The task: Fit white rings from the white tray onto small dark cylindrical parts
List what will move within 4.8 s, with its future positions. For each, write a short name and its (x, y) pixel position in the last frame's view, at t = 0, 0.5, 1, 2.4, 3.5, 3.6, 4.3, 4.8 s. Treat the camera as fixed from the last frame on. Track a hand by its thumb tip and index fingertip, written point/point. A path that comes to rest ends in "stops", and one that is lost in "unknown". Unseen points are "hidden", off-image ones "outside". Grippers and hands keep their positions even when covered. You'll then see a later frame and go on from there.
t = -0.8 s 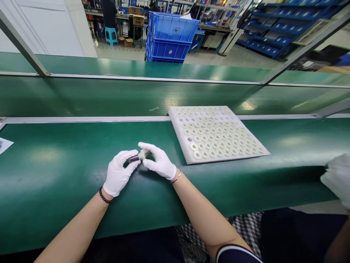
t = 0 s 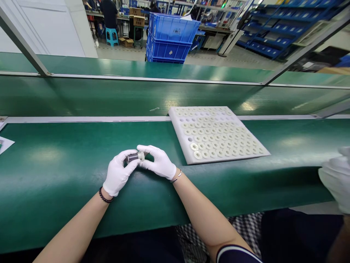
left hand: (137, 159)/(136, 152) (137, 158)/(136, 158) (135, 155)/(135, 165) (132, 152)/(138, 162) (139, 159)/(140, 153) (139, 159)/(139, 155) (131, 153)/(138, 155) (139, 160)/(137, 156)
right hand: (139, 163)/(136, 148) (138, 161)/(136, 149) (138, 165)/(136, 150) (140, 160)/(134, 150) (138, 167)/(139, 153) (136, 171)/(139, 156) (137, 167)/(139, 153) (135, 172)/(139, 155)

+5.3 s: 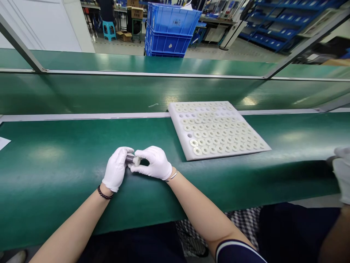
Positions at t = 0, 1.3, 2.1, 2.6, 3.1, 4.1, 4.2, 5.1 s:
dark cylindrical part with white ring: (133, 159) (135, 154) (135, 153) (137, 149) (135, 154) (134, 158) (136, 154) (135, 153)
left hand: (126, 148)/(132, 151) (128, 152)/(131, 142) (120, 146)/(118, 146) (134, 157)/(130, 139) (138, 159)/(136, 149) (124, 145)/(126, 145) (121, 144)/(126, 143) (137, 156)/(135, 148)
right hand: (130, 171)/(133, 159) (139, 156)/(137, 157) (136, 160)/(137, 149) (141, 150)/(139, 146) (141, 146)/(142, 159) (137, 150)/(139, 161) (141, 145)/(140, 158) (140, 145)/(139, 154)

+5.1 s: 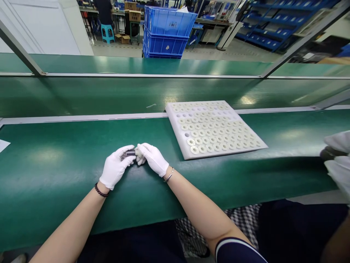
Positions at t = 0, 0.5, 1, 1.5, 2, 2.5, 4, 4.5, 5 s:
dark cylindrical part with white ring: (132, 153) (132, 151) (134, 154) (132, 155) (128, 151) hidden hidden hidden (186, 135)
dark cylindrical part with white ring: hidden hidden hidden hidden hidden hidden hidden (138, 145) (133, 152)
left hand: (135, 156)/(133, 148) (134, 155)/(134, 149) (135, 157)/(133, 150) (138, 158)/(134, 151) (131, 153)/(129, 149) (122, 146)/(124, 144) (122, 148)/(127, 145) (134, 156)/(133, 141) (134, 155)/(134, 149)
right hand: (138, 144)/(137, 153) (136, 149)/(133, 149) (142, 142)/(135, 150) (139, 154)/(133, 146) (133, 154)/(129, 144) unknown

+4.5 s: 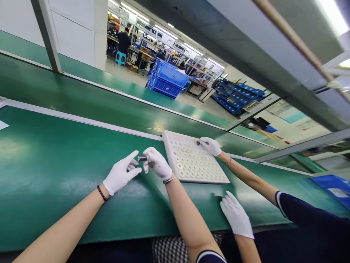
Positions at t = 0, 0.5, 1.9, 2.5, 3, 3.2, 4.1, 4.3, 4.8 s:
dark cylindrical part with white ring: (143, 158) (138, 161) (138, 159) stops
left hand: (139, 167)/(138, 153) (136, 166)/(135, 160) (136, 163)/(132, 158) (135, 163)/(133, 158) (135, 163)/(132, 157) (135, 163)/(132, 157) (135, 162)/(131, 156) (134, 162)/(133, 158) (135, 163)/(132, 155)
right hand: (149, 152)/(147, 153) (142, 157)/(136, 159) (136, 166)/(136, 155) (137, 162)/(134, 156) (136, 163)/(135, 155) stops

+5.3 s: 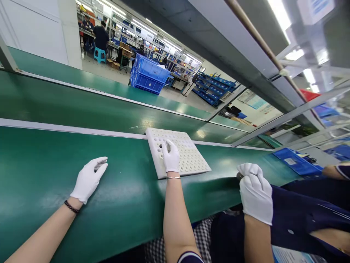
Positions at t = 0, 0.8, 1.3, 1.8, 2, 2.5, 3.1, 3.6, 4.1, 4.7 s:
dark cylindrical part with white ring: hidden hidden (156, 139) (129, 149) (108, 166) stops
left hand: (106, 164)/(106, 160) (109, 166)/(110, 164) (108, 167)/(111, 164) (112, 168)/(110, 155) (111, 168)/(112, 163) (110, 165)/(109, 162) (110, 169)/(111, 161) (110, 167)/(111, 160) (112, 167)/(109, 160) (111, 167)/(107, 160)

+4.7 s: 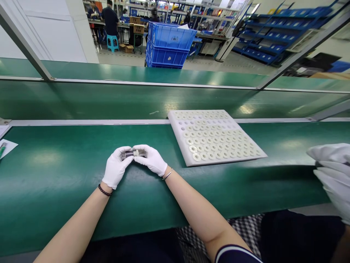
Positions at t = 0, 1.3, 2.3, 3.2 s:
dark cylindrical part with white ring: (132, 153) (132, 152) (184, 125) hidden
left hand: (133, 156)/(130, 149) (133, 156)/(128, 148) (123, 149)/(124, 148) (125, 151)/(128, 150)
right hand: (134, 159)/(133, 149) (135, 156)/(134, 145) (185, 123)/(186, 119) (179, 135)/(180, 130)

